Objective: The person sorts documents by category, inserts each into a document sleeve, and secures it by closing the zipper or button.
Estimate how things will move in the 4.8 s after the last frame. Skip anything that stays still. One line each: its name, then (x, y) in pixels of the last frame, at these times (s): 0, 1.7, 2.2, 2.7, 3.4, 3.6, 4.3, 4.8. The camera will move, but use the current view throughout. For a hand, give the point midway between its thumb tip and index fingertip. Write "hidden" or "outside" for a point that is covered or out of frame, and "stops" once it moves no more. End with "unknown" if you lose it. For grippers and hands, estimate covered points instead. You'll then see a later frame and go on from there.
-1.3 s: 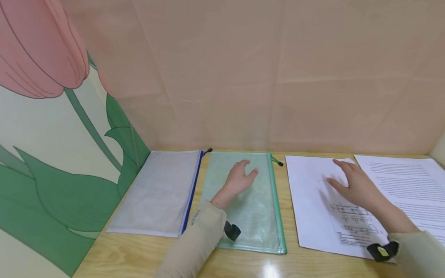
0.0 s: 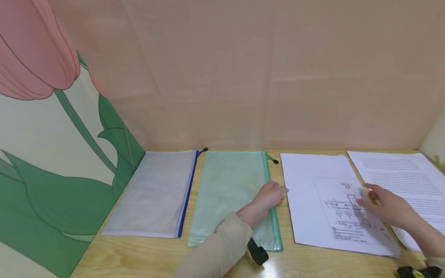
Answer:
white sheets with technical drawing: (327, 199) (330, 200) (334, 195) (335, 186) stops
left hand: (292, 187) (305, 197) (303, 191) (305, 186) (296, 179) (291, 182) (282, 194) (280, 192)
right hand: (370, 192) (369, 193) (375, 188) (382, 184) stops

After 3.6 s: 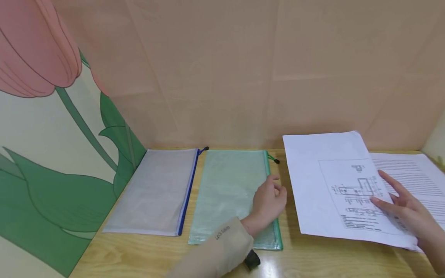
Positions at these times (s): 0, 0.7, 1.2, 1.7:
left hand: (292, 182) (283, 193) (280, 191) unknown

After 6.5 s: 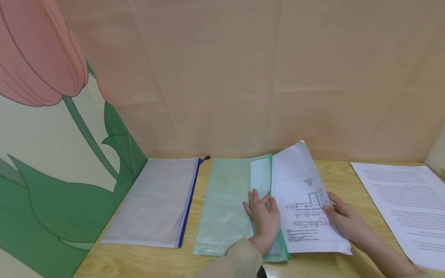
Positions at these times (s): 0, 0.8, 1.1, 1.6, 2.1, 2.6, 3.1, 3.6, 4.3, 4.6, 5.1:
white sheets with technical drawing: (291, 202) (282, 203) (282, 203) (268, 202) (251, 201) (243, 202) stops
right hand: (331, 197) (324, 193) (323, 192) (308, 192) (293, 193) (285, 195) (286, 197) (299, 192) (300, 178) (299, 171) (294, 165)

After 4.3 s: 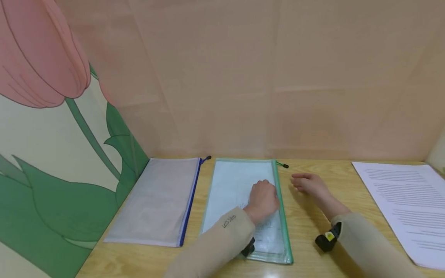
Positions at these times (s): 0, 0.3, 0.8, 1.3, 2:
left hand: (281, 198) (279, 180) (283, 171) (282, 173) unknown
right hand: (301, 178) (300, 170) (295, 165) (292, 162) unknown

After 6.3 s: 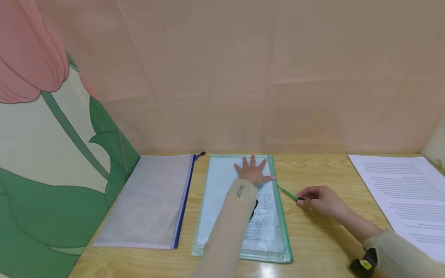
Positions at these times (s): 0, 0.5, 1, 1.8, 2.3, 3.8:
right hand: (306, 201) (307, 210) (313, 226) (323, 257) outside unknown

